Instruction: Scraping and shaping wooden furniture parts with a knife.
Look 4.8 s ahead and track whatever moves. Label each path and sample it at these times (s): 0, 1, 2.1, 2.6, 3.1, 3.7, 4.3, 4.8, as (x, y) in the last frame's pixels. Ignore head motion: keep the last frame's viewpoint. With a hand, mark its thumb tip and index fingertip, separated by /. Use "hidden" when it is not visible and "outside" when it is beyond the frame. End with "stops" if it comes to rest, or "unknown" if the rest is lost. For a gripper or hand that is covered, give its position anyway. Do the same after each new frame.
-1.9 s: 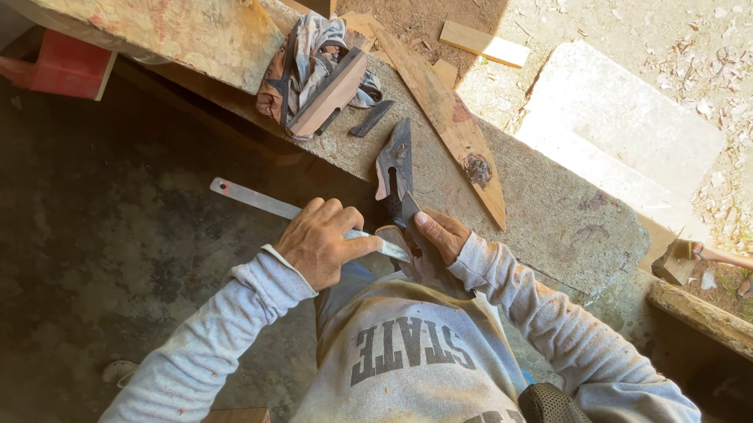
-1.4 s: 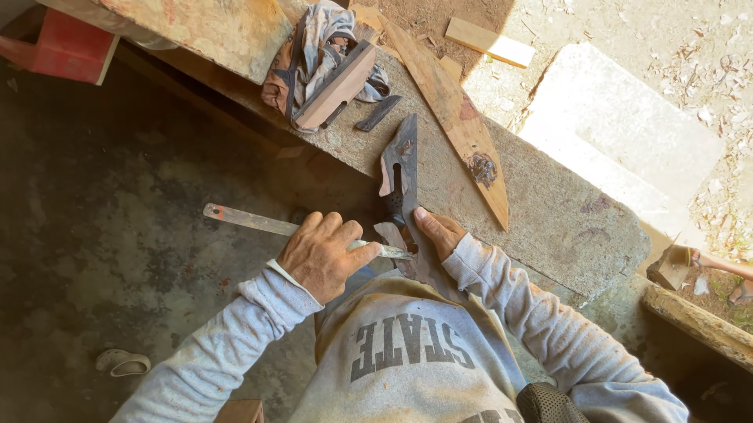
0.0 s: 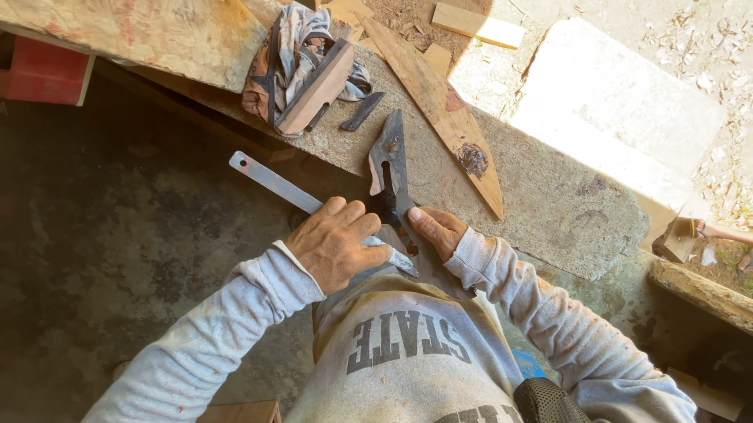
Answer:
long flat metal blade: (321, 213) (324, 268) (345, 294) (304, 307) (304, 298) (310, 300) (310, 311) (305, 307)
dark curved slotted wooden piece: (431, 258) (440, 235) (426, 247) (429, 238) (424, 247) (422, 253) stops
left hand: (370, 244)/(372, 251) (359, 258)/(380, 249) (378, 280)/(390, 268) (362, 286)/(355, 291) (364, 276)/(353, 285) (370, 278)/(360, 283) (373, 289)/(367, 302) (364, 286)/(360, 301)
right hand: (409, 209)/(407, 236) (436, 195)/(431, 215) (443, 206)/(419, 228) (456, 205)/(426, 220) (445, 213)/(424, 230) (438, 219)/(422, 235) (437, 216)/(422, 234) (427, 211)/(411, 239)

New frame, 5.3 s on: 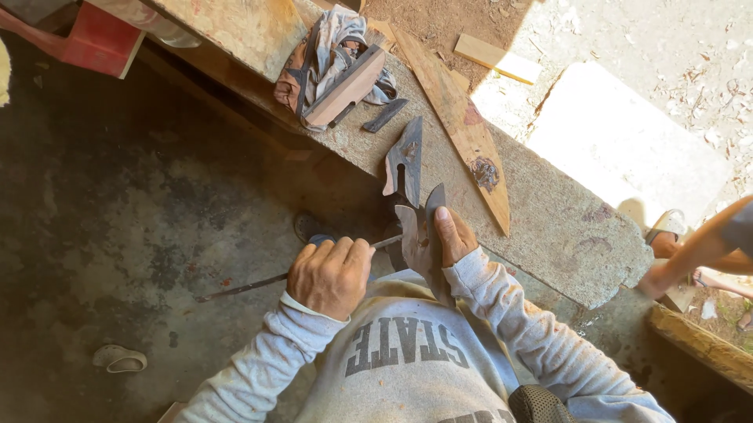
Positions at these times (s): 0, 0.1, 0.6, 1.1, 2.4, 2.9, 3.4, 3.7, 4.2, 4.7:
long flat metal blade: (304, 271) (302, 274) (300, 272) (285, 281) (287, 289) (297, 284) (312, 313) (262, 358) (199, 393) (183, 366)
dark curved slotted wooden piece: (426, 244) (423, 246) (420, 245) (406, 243) (407, 238) (418, 242) (410, 242) (392, 235) (412, 238) (583, 236)
left hand: (361, 246)/(355, 265) (363, 254)/(358, 269) (359, 245)/(352, 260) (335, 246)/(334, 264) (332, 280)/(341, 280) (331, 260)/(333, 257) (350, 284)/(350, 291) (291, 328)/(292, 329) (198, 390)/(201, 381) (183, 367)/(189, 363)
right hand: (440, 207)/(424, 225) (437, 209)/(423, 226) (434, 209)/(420, 228) (403, 206)/(395, 232) (415, 204)/(396, 216) (423, 205)/(402, 230) (414, 204)/(401, 232) (403, 210)/(380, 214) (409, 246)/(409, 229) (560, 244)/(567, 234)

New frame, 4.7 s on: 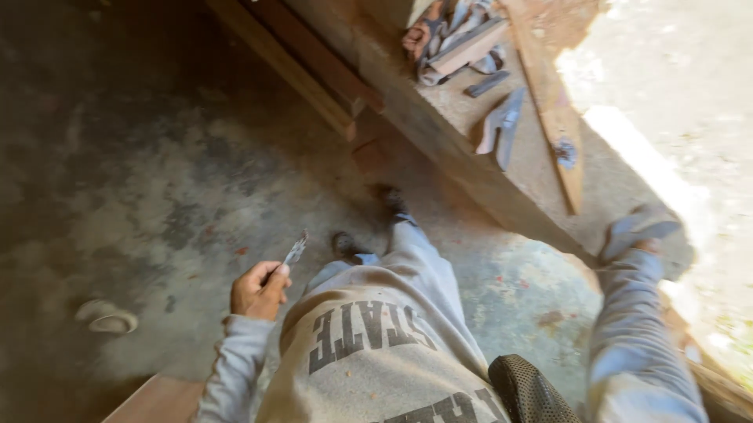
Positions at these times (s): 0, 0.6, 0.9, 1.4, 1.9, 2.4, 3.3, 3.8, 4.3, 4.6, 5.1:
long flat metal blade: (280, 273) (308, 235) (339, 217) (318, 264) (319, 216) (313, 233) (400, 258) (351, 308) (356, 276) (361, 277) (359, 264)
dark pointed slotted wooden piece: (501, 126) (501, 126) (501, 126) (501, 126) (508, 143) (553, 279) (671, 260) stops
two-tone light and dark wooden piece: (466, 51) (466, 51) (466, 51) (466, 51) (466, 51) (466, 51) (466, 51) (466, 51) (466, 51) (463, 60) (480, 150)
small thin dark curved piece: (487, 83) (487, 83) (487, 83) (487, 83) (487, 83) (487, 83) (487, 83) (476, 94) (474, 101) (477, 106) (477, 106)
left hand: (281, 273)/(284, 272) (307, 238)/(310, 239) (337, 219)/(339, 222) (314, 261)/(319, 263) (317, 222)/(320, 224) (307, 234)/(309, 237) (401, 255)/(401, 264) (348, 312)/(354, 313) (352, 278)/(356, 278) (358, 278)/(363, 279) (359, 274)/(360, 269)
right hand: (627, 227)/(631, 221) (658, 200)/(680, 201) (520, 90)/(522, 68) (506, 108)/(550, 102) (510, 168)/(502, 144) (526, 301)/(562, 289) (588, 190)/(614, 183) (493, 96)/(485, 83) (481, 79)/(486, 50) (482, 51)/(471, 34) (489, 179)/(496, 143)

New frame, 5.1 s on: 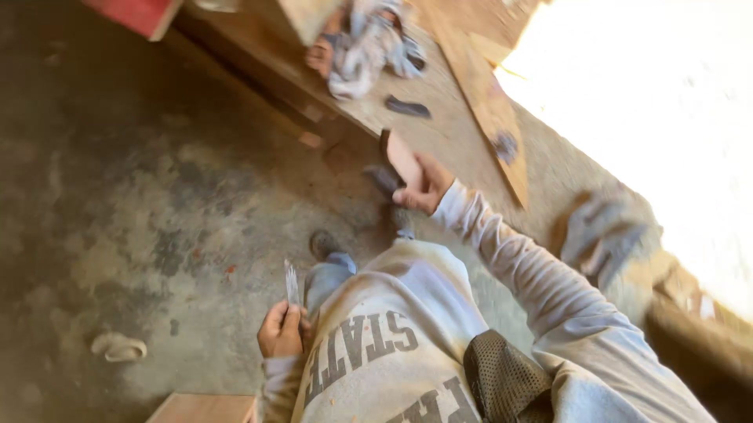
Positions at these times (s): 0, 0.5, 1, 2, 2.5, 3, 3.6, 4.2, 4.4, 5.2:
long flat metal blade: (293, 298) (438, 186) (480, 155) (507, 169) (508, 196) (469, 203) (445, 241) (258, 327) (206, 350) (157, 377)
two-tone light and dark wooden piece: (398, 165) (529, 222) (543, 186) (555, 190) (521, 220) (526, 226) (493, 235) (373, 271) (325, 290) (238, 310)
left hand: (293, 309)/(296, 302) (429, 191)/(446, 177) (467, 162)/(483, 147) (506, 172)/(520, 160) (518, 207)/(536, 201) (480, 211)/(503, 212) (453, 241)/(479, 238) (281, 311)/(295, 297) (228, 328)/(237, 314) (169, 343)/(159, 325)
right hand: (406, 197)/(410, 156) (535, 220)/(531, 220) (558, 179)/(545, 188) (577, 178)/(554, 177) (552, 207)/(523, 210) (551, 205)/(524, 216) (516, 210)/(487, 232) (383, 240)/(367, 259) (326, 258)/(317, 281) (221, 277)/(229, 305)

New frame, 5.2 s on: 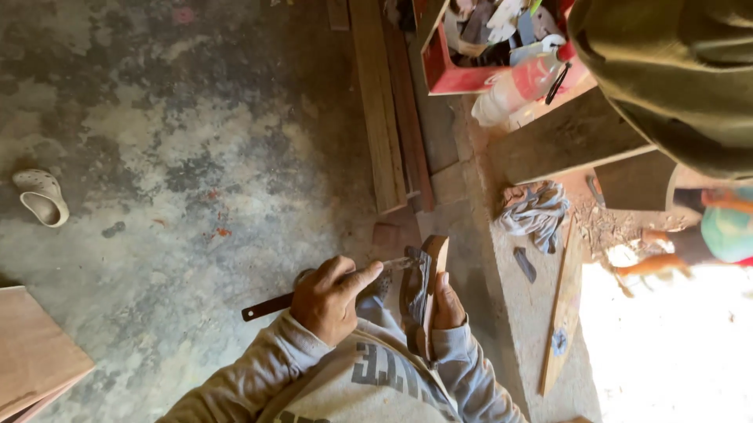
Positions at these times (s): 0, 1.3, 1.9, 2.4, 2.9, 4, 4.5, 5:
long flat metal blade: (327, 289) (351, 271) (360, 251) (370, 259) (338, 249) (368, 280) (368, 270) (370, 264)
two-tone light and dark wooden piece: (422, 296) (458, 271) (452, 275) (445, 276) (454, 263) stops
left hand: (354, 273)/(384, 259) (377, 258)/(399, 240) (388, 241)/(391, 239) (408, 248)/(402, 251) (366, 241)/(364, 244) (410, 276)/(413, 274) (408, 264)/(415, 259) (412, 263)/(417, 254)
right hand: (445, 267)/(417, 286) (480, 253)/(449, 251) (475, 257)/(443, 256) (469, 259)/(436, 265) (474, 257)/(458, 236) (483, 255)/(468, 235) (477, 248)/(458, 236) (478, 252)/(459, 242)

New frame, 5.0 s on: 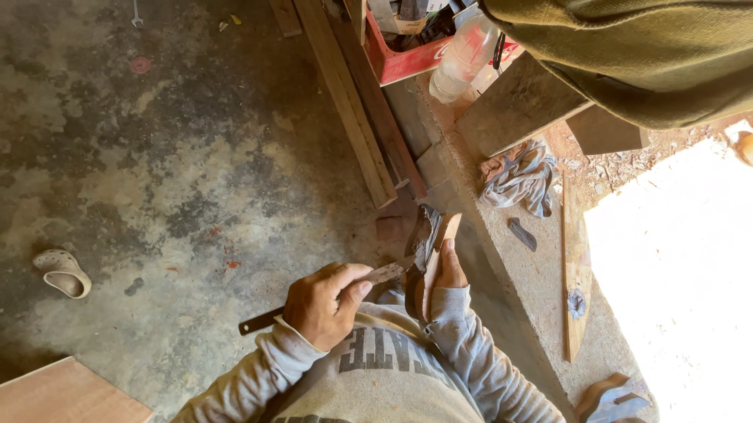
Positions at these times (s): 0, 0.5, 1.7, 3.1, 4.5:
long flat metal blade: (324, 297) (327, 296) (491, 286) (618, 334) (555, 286)
two-tone light and dark wooden piece: (431, 261) (427, 270) (583, 355) (594, 378) (580, 350)
left hand: (367, 286)/(370, 275) (369, 281)/(372, 272) (510, 293)/(522, 288) (615, 345)/(641, 342) (553, 293)/(596, 309)
right hand: (451, 247)/(431, 241) (448, 251)/(420, 249) (597, 346)/(587, 337) (624, 378)/(591, 360) (607, 349)/(578, 334)

